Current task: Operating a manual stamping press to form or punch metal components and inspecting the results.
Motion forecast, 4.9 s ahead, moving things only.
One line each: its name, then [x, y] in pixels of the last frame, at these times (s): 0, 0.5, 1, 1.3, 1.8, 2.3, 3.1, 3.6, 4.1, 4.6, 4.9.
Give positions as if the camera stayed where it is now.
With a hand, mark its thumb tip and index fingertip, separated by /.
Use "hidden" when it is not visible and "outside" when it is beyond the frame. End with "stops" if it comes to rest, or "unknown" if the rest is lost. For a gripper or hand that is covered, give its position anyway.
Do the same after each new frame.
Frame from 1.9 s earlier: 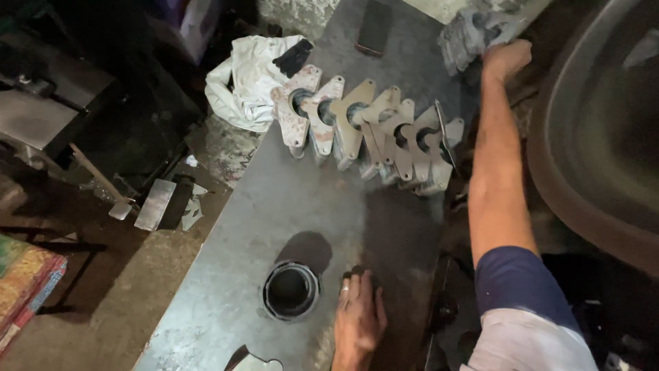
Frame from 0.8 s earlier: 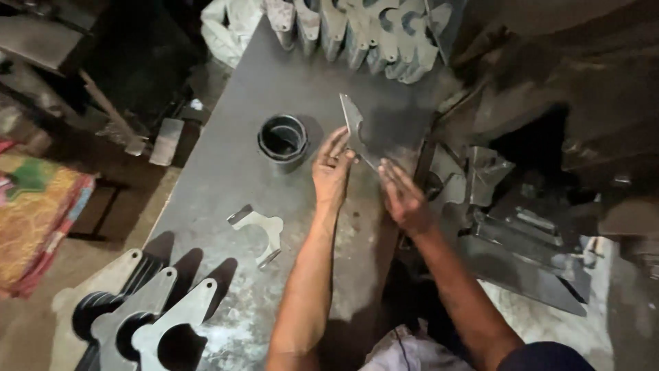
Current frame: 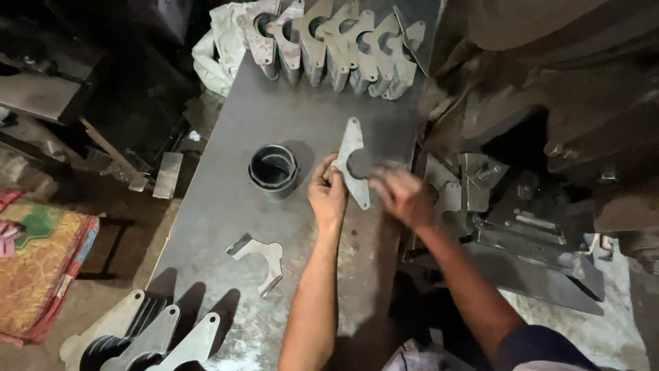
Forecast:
speckled flat metal bracket plate: [345, 163] [356, 181] [358, 177] [358, 179] [362, 186] [358, 182] [386, 148] [389, 141] [388, 132] stops
whitish rust-stained bracket plate: [250, 26] [250, 26] [250, 26] [250, 26] [274, 26] [285, 18] hidden hidden outside stops
large beige-grey bracket plate: [91, 335] [91, 335] [91, 335] [91, 335] [91, 335] [91, 335] [91, 335] [91, 335] [92, 276] [37, 279] [81, 269]
left hand: [335, 168]/[338, 156] [346, 171]/[346, 164] [349, 174]/[352, 166] [349, 176]/[350, 168] [355, 179]/[355, 172] [350, 177]/[351, 170] [383, 156]/[372, 142] [387, 153]/[381, 140] [388, 143]/[383, 129] [389, 142]/[383, 129] [389, 137]/[384, 125]
right hand: [374, 185]/[374, 171] [341, 54]/[340, 41] [342, 47]/[341, 32] [337, 38]/[341, 30] [271, 41]/[284, 32] [290, 24]/[287, 10] outside [243, 52]/[242, 41] [108, 266]/[113, 241] [71, 265]/[57, 245] [103, 258]/[101, 243]

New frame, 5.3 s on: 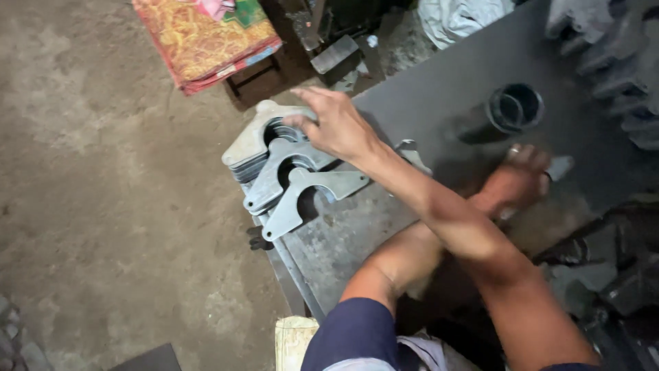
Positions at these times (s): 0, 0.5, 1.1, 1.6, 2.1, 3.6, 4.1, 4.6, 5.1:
speckled flat metal bracket plate: [548, 175] [514, 170] [521, 160] [514, 169] [520, 170] [527, 162] [522, 163] [522, 163] [513, 173]
dull grey bracket plate: hidden hidden [572, 270] [542, 263] [556, 291] [559, 267] [570, 267] hidden hidden
left hand: [544, 182]/[546, 159] [515, 158]/[524, 147] [515, 147]/[530, 143] [518, 156]/[524, 152] [523, 158]/[527, 155] [532, 153]/[538, 143] [527, 157]/[542, 144] [531, 153]/[535, 140] [524, 160]/[524, 148]
right hand: [290, 122]/[295, 95] [503, 280]/[493, 270] [510, 350]/[521, 345] [516, 274]/[540, 272] [540, 299]/[540, 293] [525, 279]/[550, 274] [536, 280]/[561, 279] [634, 181]/outside outside/[654, 96]

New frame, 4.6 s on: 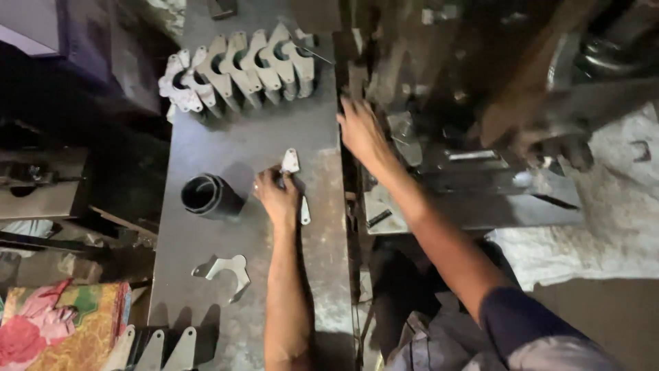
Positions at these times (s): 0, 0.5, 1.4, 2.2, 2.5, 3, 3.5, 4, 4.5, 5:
speckled flat metal bracket plate: [292, 182] [290, 197] [295, 196] [293, 199] [295, 200] [297, 195] [291, 196] [290, 193] [315, 207] [315, 207]
thin metal rod tool: [312, 54] [291, 36] hidden hidden hidden hidden hidden hidden hidden hidden
bunch of flat metal bracket plates: [299, 60] [299, 60] [301, 60] [300, 57] [297, 57] [296, 124] [313, 186] [343, 216] [363, 274] [346, 315]
left hand: [286, 175]/[278, 168] [284, 186]/[276, 182] [288, 184]/[282, 180] [286, 186]/[280, 182] [288, 186]/[281, 184] [289, 185]/[282, 181] [289, 182]/[283, 181] [313, 193]/[314, 180] [371, 286]/[353, 254] [330, 340]/[319, 311]
right hand: [341, 117]/[345, 98] [316, 49]/[318, 53] [304, 84]/[317, 60] [312, 71]/[322, 57] [301, 67]/[319, 52] [328, 144]/[318, 141] [344, 227]/[334, 215] [370, 256]/[361, 236] [390, 285]/[375, 268] [370, 313]/[357, 301]

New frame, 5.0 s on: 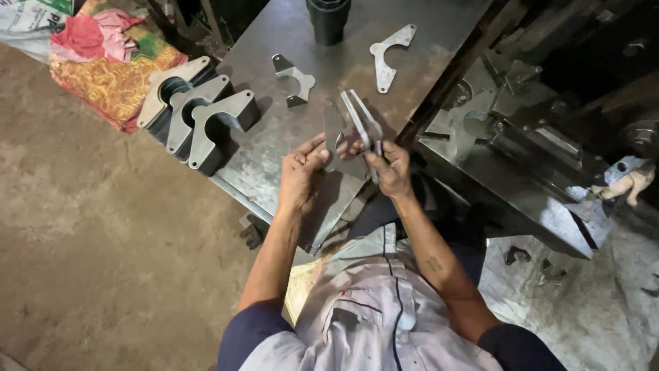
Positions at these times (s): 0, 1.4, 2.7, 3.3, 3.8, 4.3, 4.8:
bunch of flat metal bracket plates: [360, 129] [338, 145] [318, 138] [302, 140] [301, 152] stops
smooth grey bracket plate: hidden hidden hidden [296, 154] [324, 145] [352, 174] [390, 186]
left hand: [327, 154]/[329, 135] [322, 160]/[322, 150] [313, 156]/[313, 146] [298, 173]/[290, 155] [328, 157]/[330, 144] [356, 170]/[352, 172] [382, 184]/[386, 174]
right hand: [368, 158]/[362, 148] [354, 180]/[353, 163] [326, 170]/[329, 150] [314, 164]/[316, 144] [365, 196]/[361, 165] [362, 256]/[374, 213] [403, 222]/[397, 218]

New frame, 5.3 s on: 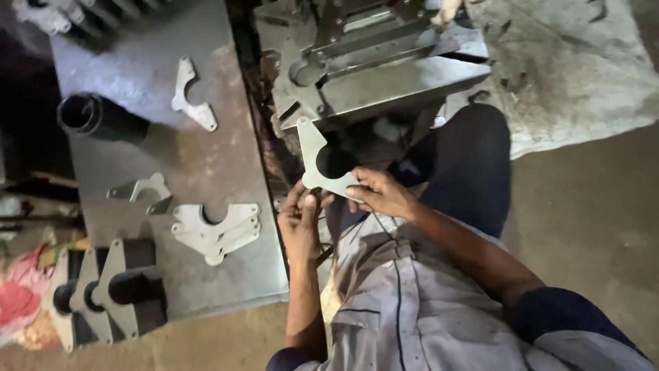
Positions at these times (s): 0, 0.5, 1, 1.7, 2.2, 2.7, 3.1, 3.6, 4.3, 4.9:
smooth grey bracket plate: [317, 170] [337, 93] [358, 68] [358, 65] [358, 67] [345, 61] [368, 73] [387, 70] [367, 63] [377, 67]
left hand: [310, 194]/[310, 178] [312, 214]/[309, 203] [375, 205]/[376, 196] [383, 197]/[388, 194] [384, 194]/[389, 193] [378, 181]/[383, 178] [351, 116]/[341, 91] [353, 83]/[357, 79] [371, 156]/[376, 154] [367, 173]/[371, 169]
right hand: [348, 192]/[341, 189] [364, 116]/[358, 117] [373, 87]/[369, 99] [364, 60]/[357, 69] [366, 64]/[365, 81] [363, 73]/[363, 86] [410, 49]/[368, 83] [395, 86]/[384, 84] [387, 87]/[374, 82] [391, 68]/[406, 32]

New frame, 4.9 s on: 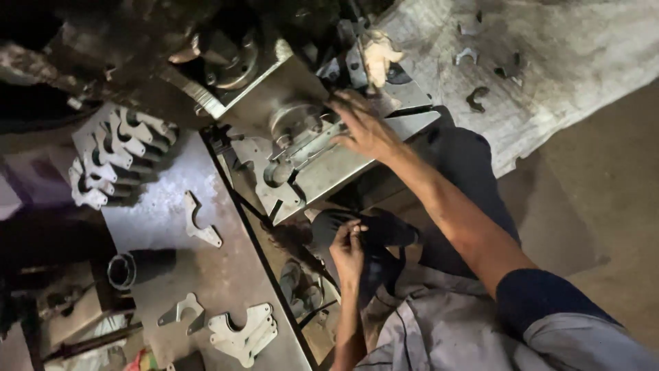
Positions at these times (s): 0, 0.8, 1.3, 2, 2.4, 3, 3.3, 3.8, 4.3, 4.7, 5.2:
smooth grey bracket plate: hidden [245, 165] [294, 144] [291, 132] [315, 130] [339, 137] [311, 134] [302, 124] [300, 116] [316, 132] [432, 48]
smooth grey bracket plate: hidden hidden hidden hidden hidden hidden hidden [299, 174] [246, 168] [243, 168] [302, 160]
left hand: [355, 226]/[359, 220] [244, 170]/[243, 179] [289, 153]/[292, 165] [321, 188]/[322, 186] [315, 171]/[292, 155] [311, 138]/[314, 128] [312, 162]/[316, 155] [302, 177]/[304, 172] [257, 169]/[243, 178] [269, 173]/[256, 194] [291, 166]/[294, 173]
right hand: [331, 137]/[330, 104] [412, 64]/[402, 65] [307, 162]/[310, 171] [305, 141]/[311, 149] [331, 110]/[325, 120] [354, 136]/[341, 130] [315, 148]/[310, 147] [324, 138]/[312, 138] [322, 133]/[311, 135] [337, 124]/[331, 94] [414, 65]/[409, 81]

